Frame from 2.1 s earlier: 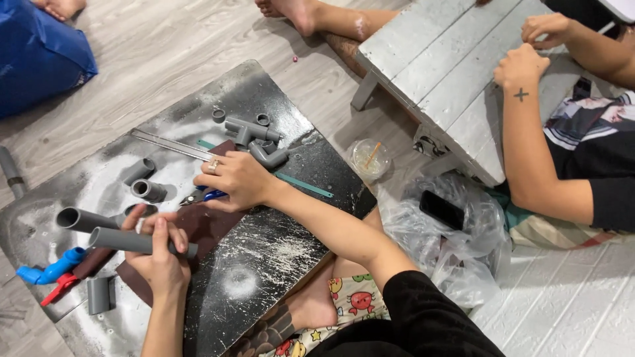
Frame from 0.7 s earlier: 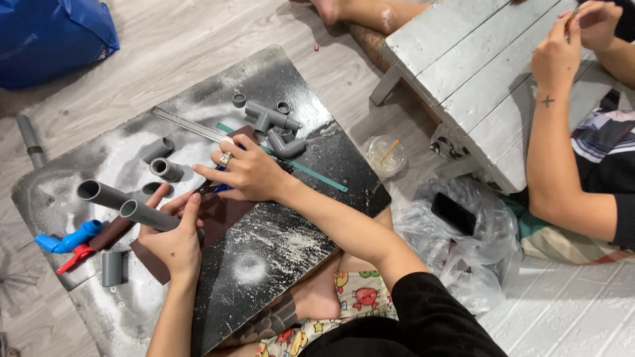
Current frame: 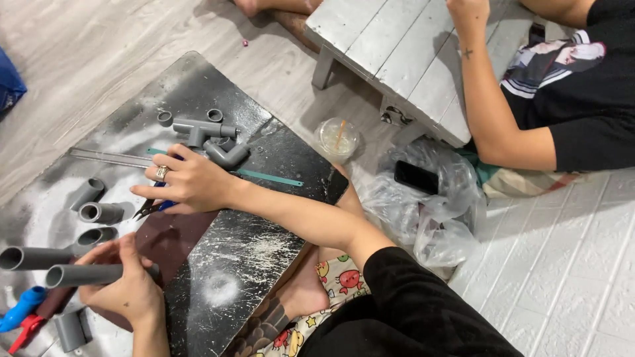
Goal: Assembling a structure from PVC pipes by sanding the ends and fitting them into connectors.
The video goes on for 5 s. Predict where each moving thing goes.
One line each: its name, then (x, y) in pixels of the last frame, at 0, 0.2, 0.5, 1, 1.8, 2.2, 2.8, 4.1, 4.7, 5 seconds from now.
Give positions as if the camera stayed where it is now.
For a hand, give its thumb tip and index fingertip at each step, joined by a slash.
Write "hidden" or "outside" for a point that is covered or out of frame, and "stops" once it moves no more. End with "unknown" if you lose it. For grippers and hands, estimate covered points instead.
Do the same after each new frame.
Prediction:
gray PVC pipe piece: (101, 275) (101, 278) (107, 278) (102, 286) (102, 290) (105, 287) (109, 281) (114, 273) (117, 273) (121, 268)
blue-handled cutting pliers: (159, 204) (161, 206) (164, 206) (162, 206) (165, 209) (166, 209) (165, 205) (166, 211) (193, 201) (193, 201)
left hand: (128, 236)/(105, 244) (113, 245)/(104, 250) (119, 245)/(107, 239) (98, 254)/(100, 244) (90, 266)/(101, 247) (92, 266)/(107, 241) (92, 264)/(118, 237) (126, 244)/(126, 243) (121, 242)/(119, 242) (131, 240)/(130, 240)
right hand: (165, 208)/(133, 188) (167, 211)/(134, 190) (171, 211)/(135, 192) (170, 213)/(136, 192) (171, 215)/(138, 195) (172, 216)/(141, 196) (169, 215)/(141, 193) (166, 218)/(154, 202) (187, 147)/(179, 133) (273, 48)/(268, 49)

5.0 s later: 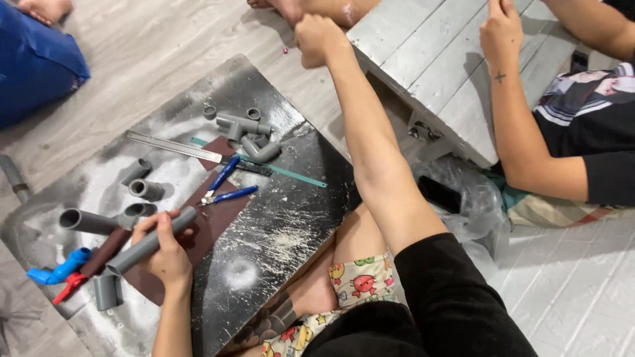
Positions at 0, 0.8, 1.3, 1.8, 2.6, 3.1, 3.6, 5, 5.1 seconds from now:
right hand: (312, 48)/(308, 49) (316, 61)/(312, 66) (314, 64)/(310, 67) (314, 65)/(310, 68) (319, 62)/(314, 67) (316, 63)/(312, 67) (314, 64)/(310, 67) (450, 137)/(406, 139) (313, 130)/(327, 129)

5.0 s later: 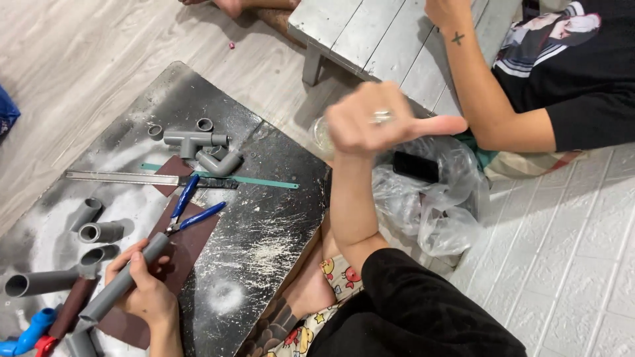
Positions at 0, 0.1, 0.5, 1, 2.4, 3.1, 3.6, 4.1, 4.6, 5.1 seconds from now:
gray PVC pipe piece: (124, 279) (125, 274) (126, 277) (125, 276) (119, 277) (86, 282) (92, 285) (98, 278) (96, 278) (94, 281)
blue-handled cutting pliers: (189, 211) (189, 211) (188, 222) (187, 220) (168, 200) (146, 222) (145, 228) (146, 229) (146, 229) (140, 234)
left hand: (136, 252)/(130, 252) (139, 250)/(133, 249) (147, 251)/(136, 249) (147, 250)/(134, 250) (138, 254)/(120, 245) (98, 263)/(87, 251) (110, 263)/(93, 253) (114, 259)/(98, 248) (111, 260)/(95, 246) (109, 263)/(94, 248)
right hand: (404, 119)/(363, 128) (266, 135)/(282, 130) (208, 229)/(188, 216) (201, 225)/(193, 216) (164, 207)/(156, 189) (136, 235)/(121, 224) (131, 241)/(118, 231) (133, 242)/(120, 233) (132, 242)/(124, 234) (129, 249)/(117, 241)

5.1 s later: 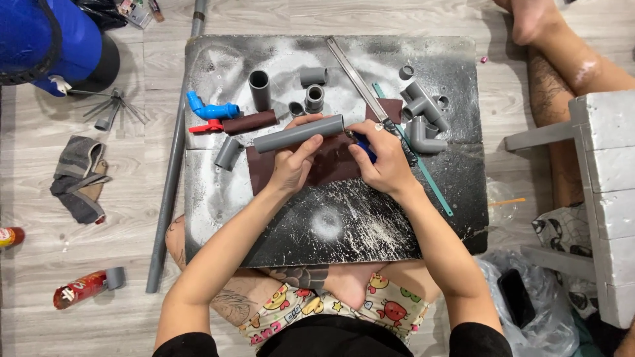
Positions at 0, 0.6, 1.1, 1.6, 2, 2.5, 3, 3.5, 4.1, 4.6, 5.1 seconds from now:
blue-handled cutting pliers: (362, 142) (368, 147) (370, 147) (370, 147) (368, 143) (365, 143) (365, 142) (365, 143) (365, 144) (377, 143) (369, 144)
right hand: (350, 144)/(346, 129) (356, 147)/(355, 133) (357, 145)/(357, 133) (359, 147)/(358, 134) (355, 145)/(356, 130) (350, 143)/(349, 128) (352, 141)/(351, 126) (350, 142)/(352, 127) (352, 144)/(355, 129) (363, 141)/(364, 128) (358, 140)/(360, 128)

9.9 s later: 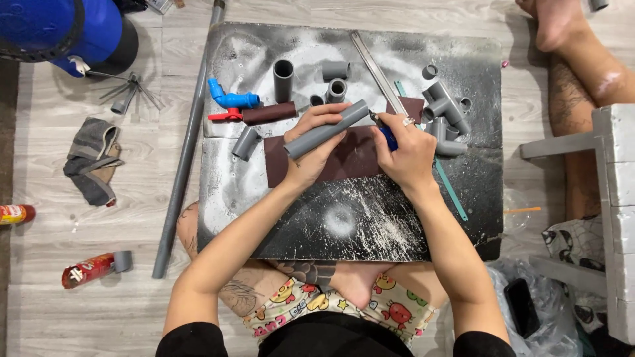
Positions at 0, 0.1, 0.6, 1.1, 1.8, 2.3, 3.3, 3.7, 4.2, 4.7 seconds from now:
gray PVC pipe piece: (326, 130) (326, 128) (325, 134) (329, 138) (329, 135) (336, 142) (353, 149) (358, 148) (347, 143) (348, 151)
blue-handled cutting pliers: (386, 131) (388, 131) (382, 132) (390, 127) (385, 132) (385, 133) (400, 131) (399, 131) (398, 125) (394, 127)
left hand: (350, 126)/(346, 119) (347, 125)/(345, 121) (340, 125)/(342, 141) (341, 127)/(350, 143) (339, 126)/(349, 141) (341, 133)/(355, 149) (365, 140)/(366, 137) (367, 142)/(372, 141) (361, 146)/(368, 153) (356, 153)/(367, 157)
right hand: (372, 127)/(378, 113) (373, 127)/(379, 113) (368, 127)/(373, 111) (376, 124)/(382, 113) (371, 126)/(375, 111) (372, 129)/(376, 119) (386, 127)/(396, 105) (385, 127)/(393, 104) (383, 123)/(390, 99) (381, 126)/(383, 100)

